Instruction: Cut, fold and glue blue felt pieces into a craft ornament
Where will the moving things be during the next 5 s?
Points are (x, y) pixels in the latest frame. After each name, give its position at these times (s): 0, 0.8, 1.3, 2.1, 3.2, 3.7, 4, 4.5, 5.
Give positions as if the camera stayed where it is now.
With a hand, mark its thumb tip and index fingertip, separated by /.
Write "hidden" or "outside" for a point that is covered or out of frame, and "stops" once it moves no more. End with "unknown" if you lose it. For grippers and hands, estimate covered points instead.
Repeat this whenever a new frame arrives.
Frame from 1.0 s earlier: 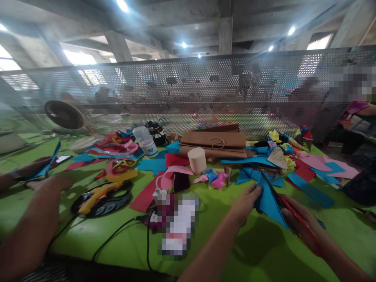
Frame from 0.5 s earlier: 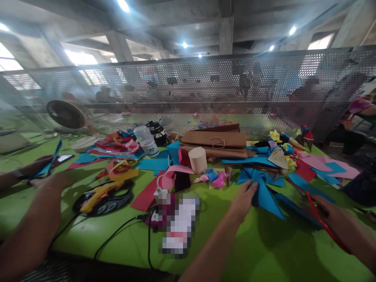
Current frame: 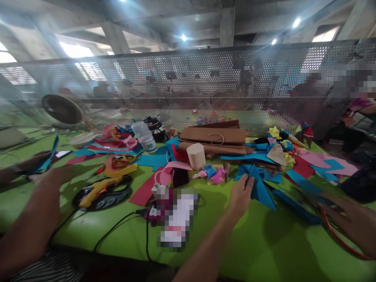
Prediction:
scissors with red and yellow handles: (319, 212) (330, 217) stops
folded blue felt piece: (261, 191) (267, 183) (269, 187) (269, 192) (261, 186) (257, 181) (257, 181) (259, 181) (261, 177)
left hand: (254, 178)/(253, 185) (258, 182)/(255, 183) (257, 183)/(256, 182) (259, 182)/(256, 181) (258, 182)/(254, 193) (253, 177)/(251, 185) stops

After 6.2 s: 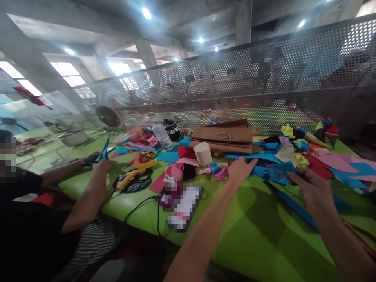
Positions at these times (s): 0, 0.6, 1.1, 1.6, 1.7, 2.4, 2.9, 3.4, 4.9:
folded blue felt piece: (283, 171) (268, 175) (267, 179) (264, 178) (263, 178) (263, 178) (264, 180) (263, 181) (264, 183)
small blue felt cutout: (257, 170) (258, 169) (259, 175) (256, 175) (256, 175) (257, 177) (258, 178) (257, 179) hidden
left hand: (256, 160)/(247, 165) (257, 181)/(254, 175) (265, 184)/(264, 176) (260, 183)/(260, 180) (260, 183)/(261, 180) (260, 180)/(262, 182) (258, 180)/(260, 184) (258, 180)/(260, 185) (255, 175)/(255, 180)
right hand: (287, 172)/(292, 172) (276, 177)/(275, 175) (273, 178)/(274, 179) (269, 181)/(271, 178) (266, 182)/(270, 179) (266, 183)/(268, 184) (265, 185)/(266, 186) (269, 181)/(272, 177) (268, 181)/(271, 182)

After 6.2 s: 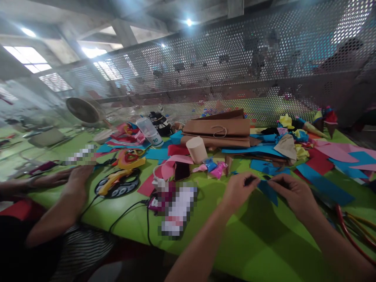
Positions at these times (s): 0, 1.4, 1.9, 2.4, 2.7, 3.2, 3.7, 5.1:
folded blue felt piece: (267, 190) (261, 179) (275, 178) (264, 183) (268, 178) stops
small blue felt cutout: hidden (246, 187) (243, 184) (260, 193) hidden hidden hidden hidden
left hand: (260, 180)/(260, 183) (255, 178)/(255, 181) (235, 181)/(244, 174) (255, 182)/(261, 183) (248, 176)/(250, 162) (256, 174)/(255, 176) (260, 177)/(262, 175) (256, 175)/(256, 174)
right hand: (268, 182)/(270, 184) (264, 185)/(266, 187) (271, 178)/(275, 180) (266, 183)/(267, 184) (271, 180)/(271, 180) (269, 181)/(268, 177) (273, 178)/(273, 176) (272, 177)/(274, 174)

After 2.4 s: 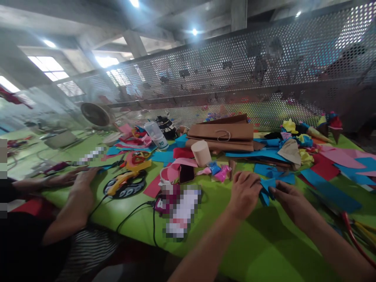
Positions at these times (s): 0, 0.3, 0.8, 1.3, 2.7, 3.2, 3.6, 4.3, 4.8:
folded blue felt piece: (268, 187) (272, 182) (269, 182) (273, 180) (272, 181) (273, 183) (273, 183) (274, 191) (269, 179)
left hand: (259, 186)/(265, 187) (252, 179)/(254, 166) (260, 177)/(259, 180) (264, 181)/(266, 179) (260, 179)/(260, 178) (259, 181)/(261, 179) (259, 180)/(261, 180) (268, 189)/(269, 182) (260, 181)/(258, 190)
right hand: (270, 187)/(271, 188) (275, 184)/(275, 184) (273, 185)/(272, 181) (277, 182)/(277, 180) (276, 181)/(278, 179) (277, 182)/(276, 180) (277, 182)/(276, 180) (275, 185)/(275, 186) (271, 185)/(274, 194)

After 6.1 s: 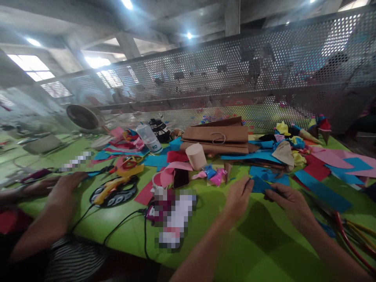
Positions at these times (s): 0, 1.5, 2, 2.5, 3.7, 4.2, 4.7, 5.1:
scissors with red and yellow handles: (345, 227) hidden hidden (304, 230) (303, 234) (302, 219) (302, 203) (300, 203)
folded blue felt piece: (260, 185) (257, 195) (267, 209) (269, 213) (269, 211) (267, 210) (272, 206) (271, 205)
left hand: (253, 181)/(251, 192) (255, 183)/(249, 193) (264, 192)/(256, 202) (269, 197)/(259, 205) (268, 196)/(261, 205) (268, 196)/(260, 205) (269, 196)/(264, 205) (269, 199)/(267, 207)

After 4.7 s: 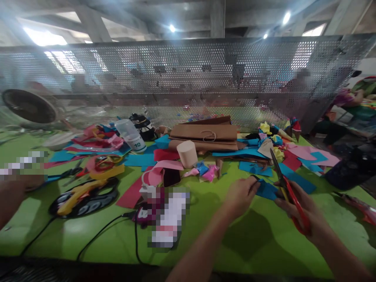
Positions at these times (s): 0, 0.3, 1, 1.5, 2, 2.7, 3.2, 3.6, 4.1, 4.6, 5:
scissors with red and yellow handles: (287, 186) (286, 186) (283, 189) (289, 204) (278, 203) (282, 208) stops
folded blue felt piece: (266, 190) (266, 189) (261, 187) (251, 180) (248, 177) (238, 180) stops
blue felt bow ornament: hidden hidden hidden hidden hidden (359, 238) (311, 196) (270, 172) (266, 174) stops
left hand: (259, 184)/(256, 193) (261, 187)/(258, 195) (261, 191)/(254, 195) (255, 182)/(244, 188) (248, 178)/(239, 184) (235, 180)/(229, 177) (259, 178)/(254, 168) (268, 175)/(267, 176) (262, 179)/(260, 174) (267, 179)/(268, 183) (265, 180)/(265, 182)
right hand: (275, 199)/(277, 184) (270, 197)/(275, 183) (276, 202)/(274, 184) (288, 211)/(284, 196) (281, 216)/(275, 196) (369, 243)/(351, 222) (315, 195)/(314, 197) (276, 171)/(273, 173) (271, 175)/(269, 177) stops

